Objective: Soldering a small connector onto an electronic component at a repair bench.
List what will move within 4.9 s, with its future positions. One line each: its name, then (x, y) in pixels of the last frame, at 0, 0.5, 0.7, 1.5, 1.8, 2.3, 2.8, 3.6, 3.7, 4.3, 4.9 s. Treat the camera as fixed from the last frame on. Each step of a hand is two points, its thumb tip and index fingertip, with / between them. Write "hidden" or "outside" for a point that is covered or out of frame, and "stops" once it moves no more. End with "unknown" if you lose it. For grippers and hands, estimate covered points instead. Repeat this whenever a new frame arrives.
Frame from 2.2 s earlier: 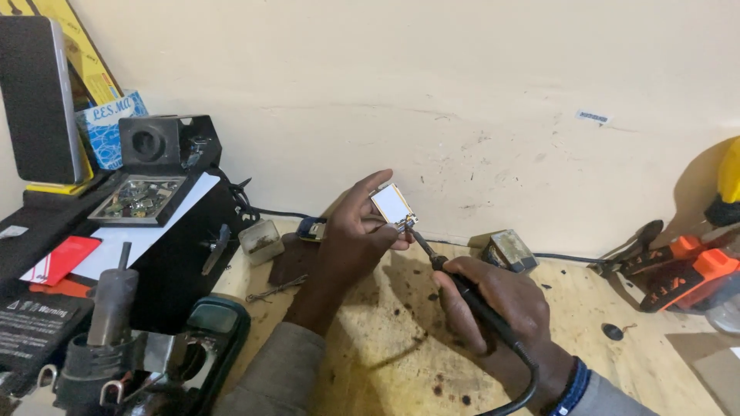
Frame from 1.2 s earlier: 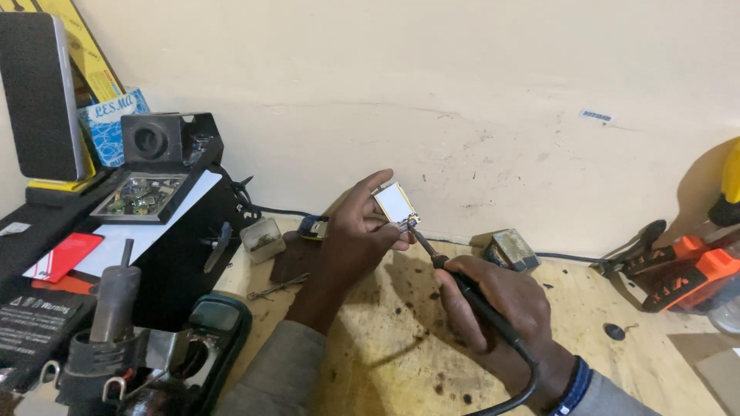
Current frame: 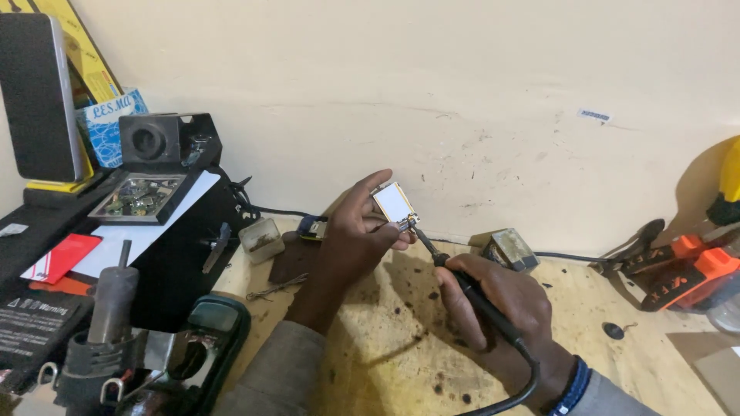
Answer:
small white rectangular electronic component with connector: (394, 205) (395, 205) (394, 205) (395, 205) (395, 204) (396, 205) (396, 205) (396, 204) (395, 204) (396, 205) (406, 214)
black corded soldering iron: (467, 288) (468, 288) (468, 289) (469, 289) (468, 288) (468, 288) (468, 287) (469, 288) (468, 288) (468, 286) (493, 238)
left hand: (397, 233)/(395, 173) (396, 230)/(393, 174) (395, 230)/(392, 174) (397, 232)/(395, 173) (397, 230)/(395, 173) (400, 235)/(397, 173) (401, 236)/(396, 171) (398, 233)/(395, 172) (397, 232)/(395, 172) (401, 233)/(396, 173) (413, 229)/(406, 195)
right hand: (446, 280)/(445, 263) (446, 279)/(442, 268) (447, 280)/(442, 267) (447, 279)/(443, 267) (447, 281)/(444, 264) (447, 278)/(442, 268) (446, 280)/(443, 268) (448, 281)/(444, 266) (445, 279)/(444, 266) (450, 281)/(444, 263) (468, 265)/(467, 236)

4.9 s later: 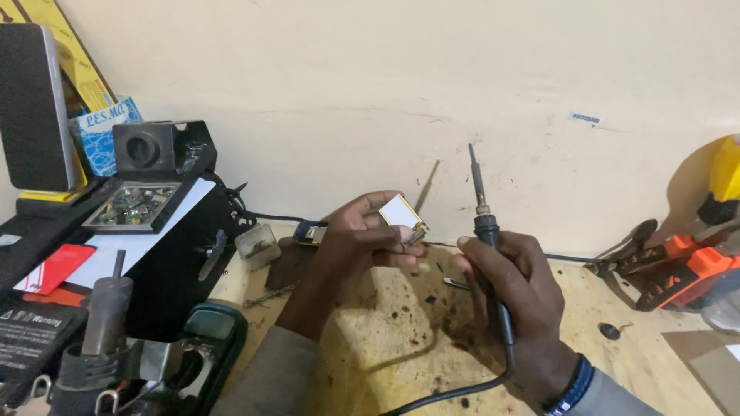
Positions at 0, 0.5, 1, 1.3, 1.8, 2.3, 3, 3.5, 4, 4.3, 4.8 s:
small white rectangular electronic component with connector: (402, 217) (411, 238) (412, 246) (411, 249) (410, 249) (411, 250) (398, 232) stops
black corded soldering iron: (488, 240) (479, 232) (477, 233) (474, 233) (470, 235) (470, 236) (503, 254) (496, 252) (469, 272) stops
left hand: (409, 232)/(402, 198) (424, 235)/(418, 232) (421, 240)/(426, 232) (425, 245)/(428, 236) (424, 246)/(426, 236) (426, 246)/(423, 239) (407, 227)/(411, 220) (399, 222)/(401, 216) stops
right hand: (464, 267)/(463, 238) (428, 276)/(457, 226) (435, 272)/(458, 223) (433, 271)/(454, 225) (436, 270)/(449, 229) (443, 263)/(450, 229) (499, 241)/(489, 230) (478, 246)/(473, 242) (455, 273)/(456, 253) (453, 277)/(455, 250) (453, 276)/(454, 246)

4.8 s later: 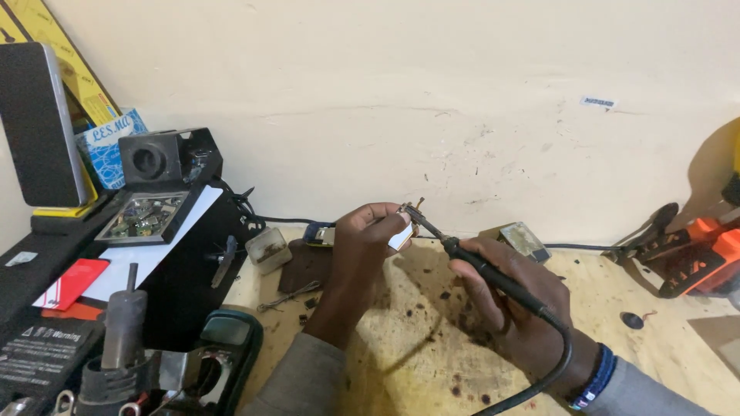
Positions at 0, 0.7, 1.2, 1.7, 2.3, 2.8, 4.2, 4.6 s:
small white rectangular electronic component with connector: (401, 229) (405, 224) (411, 226) stops
black corded soldering iron: (479, 266) (482, 248) (492, 257) stops
left hand: (407, 217)/(407, 218) (407, 217)/(409, 209) (419, 223)/(415, 217) stops
right hand: (466, 272)/(465, 242) (463, 260)/(474, 230) (467, 254)/(476, 243) (465, 262)/(470, 244) stops

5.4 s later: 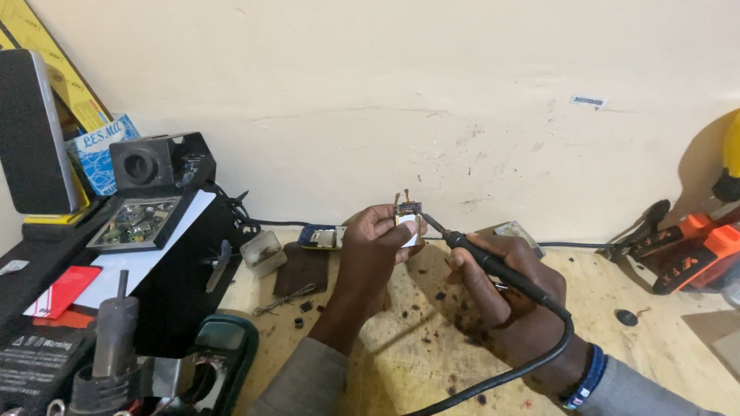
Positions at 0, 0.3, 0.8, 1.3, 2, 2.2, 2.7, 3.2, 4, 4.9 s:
left hand: (413, 223)/(413, 212) (415, 220)/(412, 210) (412, 220)/(412, 212) (415, 220)/(412, 216) (415, 220)/(414, 213) (413, 220)/(409, 212) (413, 221)/(411, 210) (413, 219)/(411, 209) (407, 218)/(418, 225) (413, 223)/(423, 226)

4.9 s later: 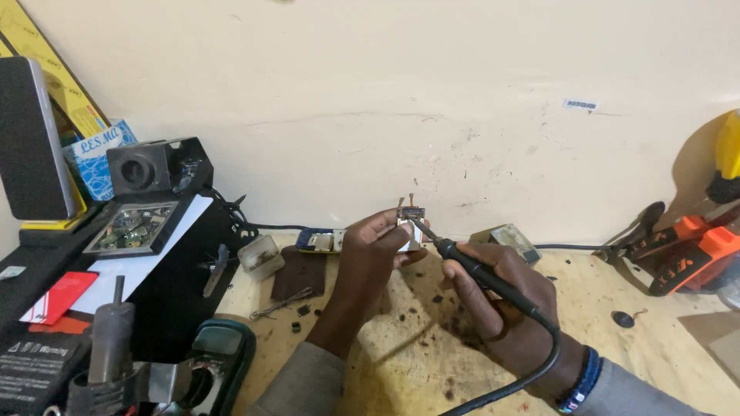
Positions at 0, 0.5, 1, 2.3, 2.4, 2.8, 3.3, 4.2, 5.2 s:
small white rectangular electronic component with connector: (409, 230) (409, 231) (395, 222) (413, 249) (413, 249) (414, 246) (411, 241) (380, 220) (385, 224)
black corded soldering iron: (475, 269) (478, 268) (496, 258) (473, 249) (472, 249) (470, 250) (470, 250) (478, 283) (463, 297)
left hand: (410, 226)/(420, 229) (411, 226)/(428, 225) (407, 224)/(400, 213) (425, 248)/(429, 230) (426, 247)/(431, 228) (426, 251)/(437, 222) (424, 247)/(430, 223) (387, 216)/(393, 199) (393, 220)/(397, 204)
right hand: (454, 271)/(461, 248) (456, 267)/(461, 243) (473, 256)/(482, 237) (452, 270)/(450, 249) (450, 272)/(449, 251) (450, 271)/(446, 251) (455, 267)/(451, 245) (458, 285)/(461, 258) (443, 289)/(433, 269)

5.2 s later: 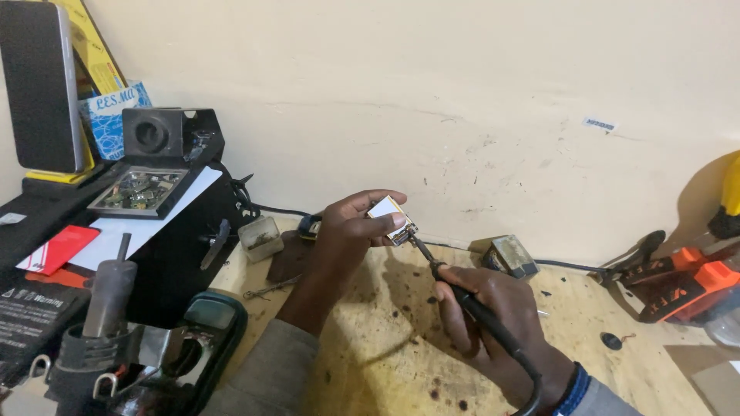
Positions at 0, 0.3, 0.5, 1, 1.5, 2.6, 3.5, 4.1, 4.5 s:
right hand: (445, 290)/(437, 269) (443, 293)/(443, 265) (444, 290)/(437, 265) (444, 293)/(443, 269) (444, 294)/(445, 267) (447, 293)/(447, 272) (429, 299)/(433, 281) stops

